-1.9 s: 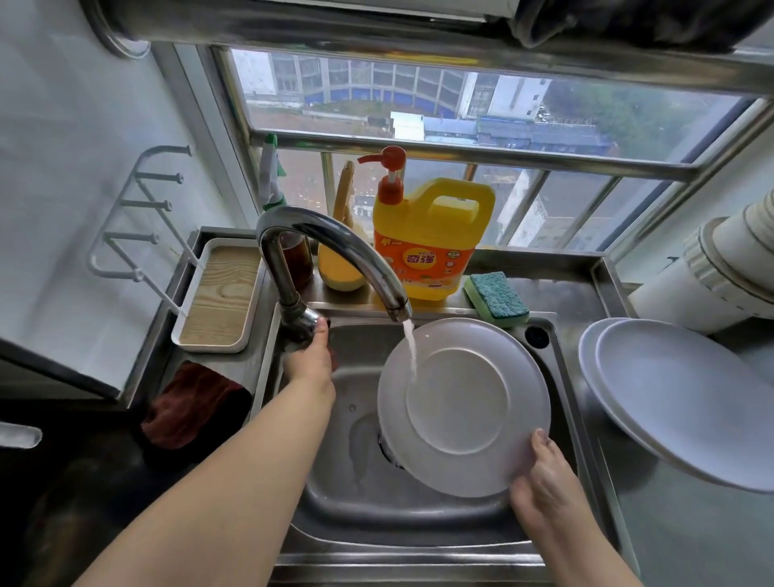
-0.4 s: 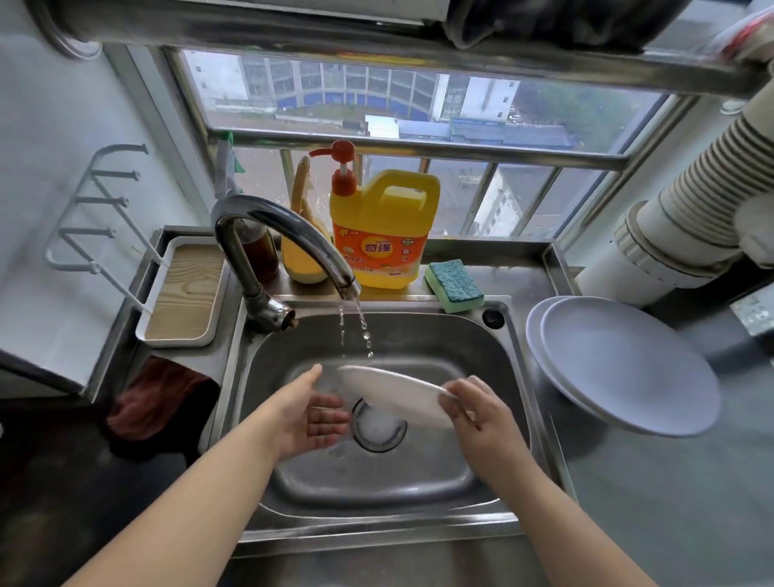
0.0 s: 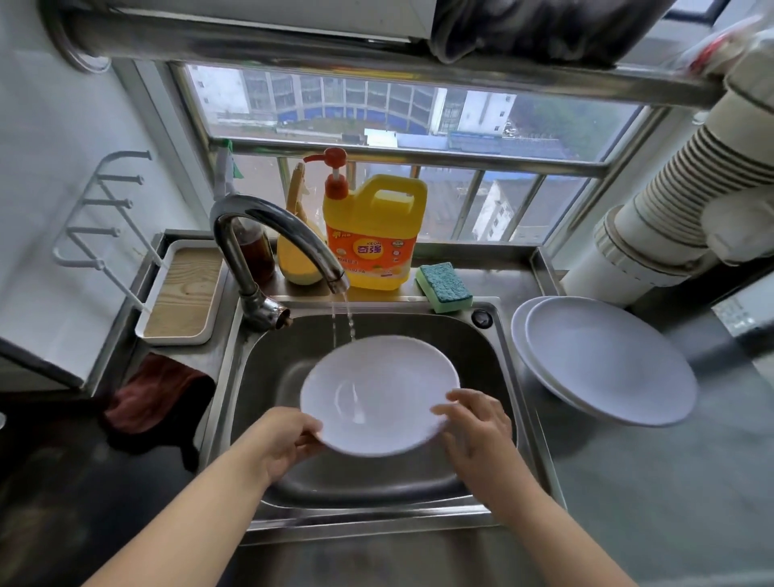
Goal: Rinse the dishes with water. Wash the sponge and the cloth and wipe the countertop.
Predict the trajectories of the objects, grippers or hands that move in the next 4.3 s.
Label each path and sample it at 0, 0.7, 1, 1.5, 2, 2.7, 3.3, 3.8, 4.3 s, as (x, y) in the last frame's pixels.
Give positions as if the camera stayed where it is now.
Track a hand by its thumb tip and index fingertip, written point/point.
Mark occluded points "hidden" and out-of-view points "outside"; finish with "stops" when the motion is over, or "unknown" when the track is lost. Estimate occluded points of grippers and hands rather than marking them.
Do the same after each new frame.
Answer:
white round plate: (380, 396) (508, 386) (644, 367) (649, 369) (641, 369) (513, 313) stops
green sponge with dark scouring side: (444, 287) (444, 287) (444, 287) (444, 287) (444, 287) (444, 287) (437, 275) (386, 370) (375, 379)
left hand: (316, 432)/(324, 426) (379, 390)/(388, 393) (402, 379)/(412, 381) (384, 389)/(394, 391) (378, 390)/(389, 392) (310, 387)/(319, 384) (278, 393)/(289, 387) (284, 334)/(277, 341) (289, 316)/(282, 322)
right hand: (442, 434)/(430, 411) (552, 403)/(547, 392) (670, 396)/(662, 403) (674, 390)/(674, 409) (671, 405)/(706, 426) (432, 340)/(444, 316) (424, 290)/(451, 253) (373, 362)/(377, 338) (362, 372)/(369, 347)

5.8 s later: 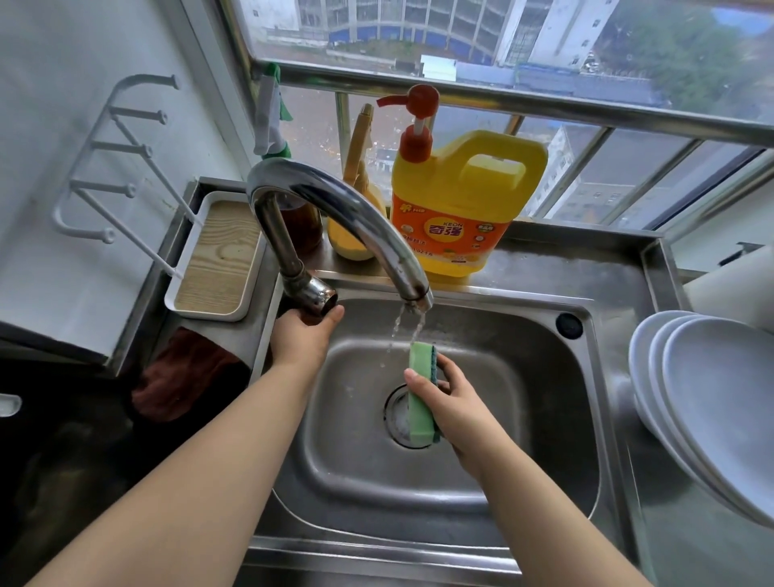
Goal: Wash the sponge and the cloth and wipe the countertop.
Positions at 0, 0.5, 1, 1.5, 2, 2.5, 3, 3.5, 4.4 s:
green sponge with dark scouring side: (423, 391) (415, 371) (405, 371) (408, 378) (407, 375) (409, 367) stops
left hand: (339, 304)/(327, 313) (389, 376)/(394, 383) (390, 374)/(383, 376) (363, 382)/(362, 380) (365, 384)/(371, 383) (387, 359)/(395, 345) (399, 330)/(420, 342) (397, 336)/(406, 359) (407, 330)/(412, 355)
right hand: (406, 368)/(422, 346) (421, 354)/(393, 361) (418, 325)/(383, 347) (412, 329)/(399, 346) (409, 336)/(399, 347) (426, 332)/(425, 339) (411, 324)/(405, 344) (409, 332)/(401, 356) (409, 326)/(395, 351)

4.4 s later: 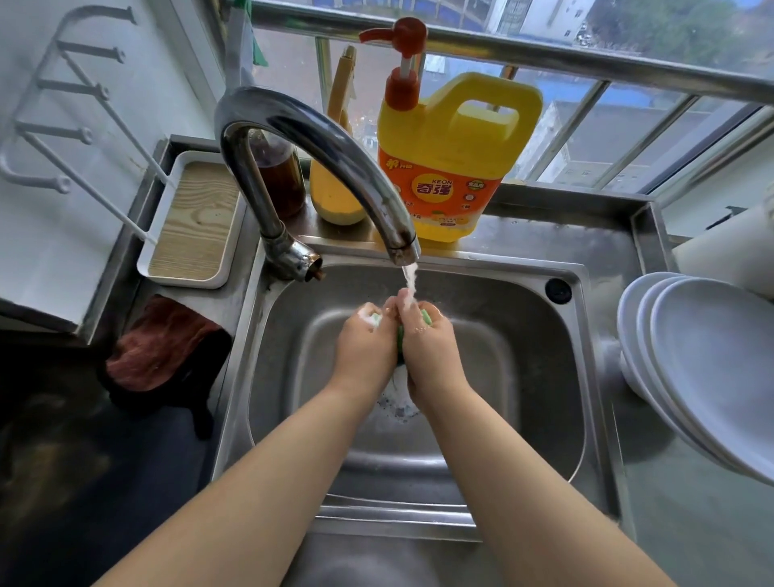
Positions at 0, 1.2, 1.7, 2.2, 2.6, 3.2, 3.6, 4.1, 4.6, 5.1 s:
green sponge with dark scouring side: (400, 335) (408, 334) (420, 330) (431, 327) (428, 335) (416, 356) (408, 323) (409, 326) (409, 330) (411, 338)
left hand: (395, 293)/(400, 319) (409, 293)/(403, 311) (419, 294)/(423, 320) (423, 302)/(406, 289) (442, 285)/(425, 293) (419, 286)/(428, 311) (391, 293)/(386, 279) (416, 280)/(432, 297) (403, 290)/(405, 297) (394, 303)/(389, 305)
right hand: (397, 289)/(382, 315) (419, 295)/(404, 312) (422, 289)/(389, 316) (449, 299)/(446, 299) (439, 284)/(422, 302) (419, 285)/(390, 313) (414, 303)/(424, 276) (421, 279)/(396, 301) (413, 287)/(408, 301) (413, 341)/(424, 309)

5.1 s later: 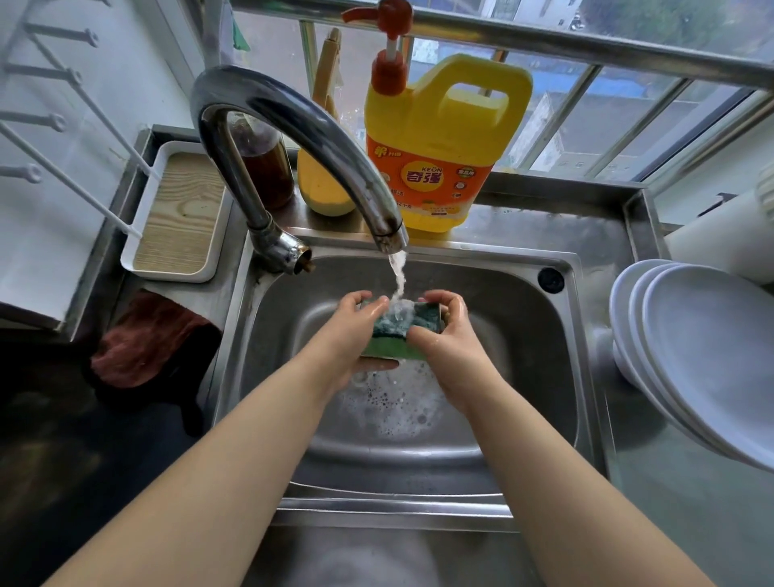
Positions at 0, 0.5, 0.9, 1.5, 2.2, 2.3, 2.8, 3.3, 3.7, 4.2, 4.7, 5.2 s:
left hand: (385, 294)/(381, 296) (389, 279)/(396, 297) (389, 294)/(398, 312) (390, 291)/(397, 289) (389, 286)/(410, 301) (386, 284)/(408, 298) (391, 274)/(403, 290) (385, 282)/(409, 307) (390, 304)/(381, 298) (376, 287)/(393, 306) (387, 288)/(409, 307) (373, 287)/(381, 294)
right hand: (405, 332)/(415, 300) (405, 282)/(397, 311) (405, 301)/(404, 330) (402, 304)/(430, 285) (402, 283)/(384, 318) (397, 284)/(378, 309) (394, 289)/(405, 308) (396, 289)/(375, 308) (389, 317)/(384, 324) (392, 297)/(392, 312) (400, 288)/(383, 319) (405, 288)/(404, 294)

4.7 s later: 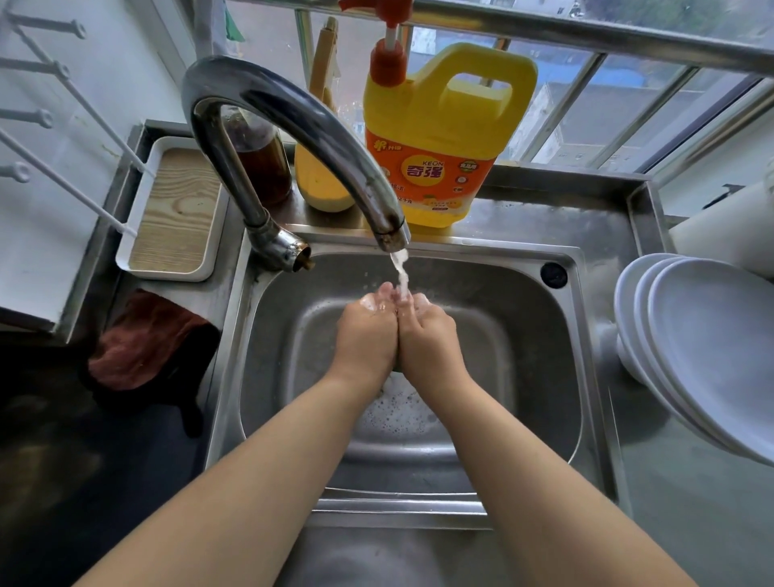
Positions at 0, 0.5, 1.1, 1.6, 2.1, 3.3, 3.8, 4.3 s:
green sponge with dark scouring side: (397, 328) (398, 320) (389, 319) (382, 317) (387, 332) (396, 325) (395, 346) (387, 337)
left hand: (388, 286)/(411, 305) (374, 284)/(381, 291) (395, 277)/(417, 300) (379, 300)/(376, 289) (380, 281)/(397, 307) (387, 303)/(382, 289) (387, 276)/(415, 293) (368, 283)/(374, 299)
right hand: (402, 286)/(384, 317) (406, 285)/(405, 291) (402, 272)/(377, 304) (392, 313)/(395, 307) (393, 287)/(393, 308) (396, 303)/(429, 287) (399, 277)/(381, 300) (391, 289)/(394, 306)

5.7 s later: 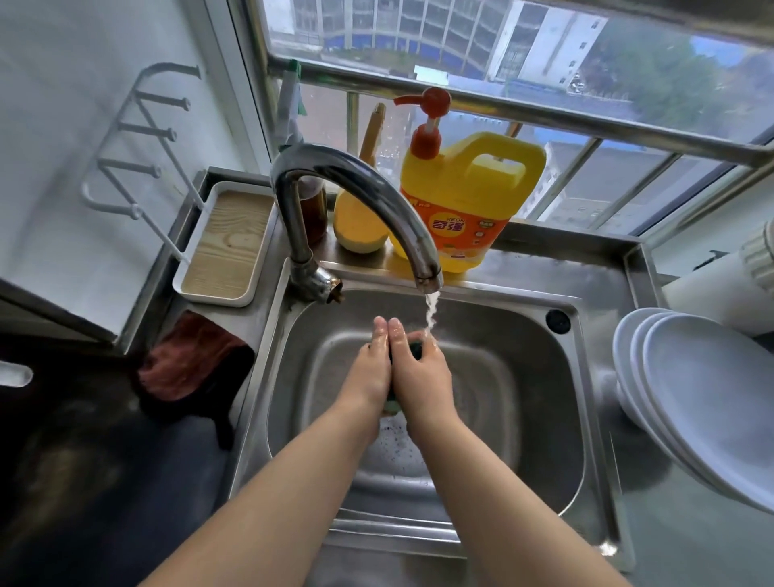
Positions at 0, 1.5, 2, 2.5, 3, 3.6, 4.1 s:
green sponge with dark scouring side: (399, 373) hidden (411, 386) (418, 394) (416, 403) (421, 400) (444, 389)
left hand: (380, 315)/(421, 336) (394, 304)/(422, 330) (407, 335)/(424, 353) (396, 388)/(406, 376) (351, 370)/(361, 377) (337, 298)/(337, 321) (334, 276)/(346, 294)
right hand: (391, 320)/(389, 346) (400, 301)/(384, 322) (407, 327)/(392, 350) (428, 398)/(449, 365) (408, 391)/(408, 403) (415, 385)/(412, 403) (450, 378)/(429, 387)

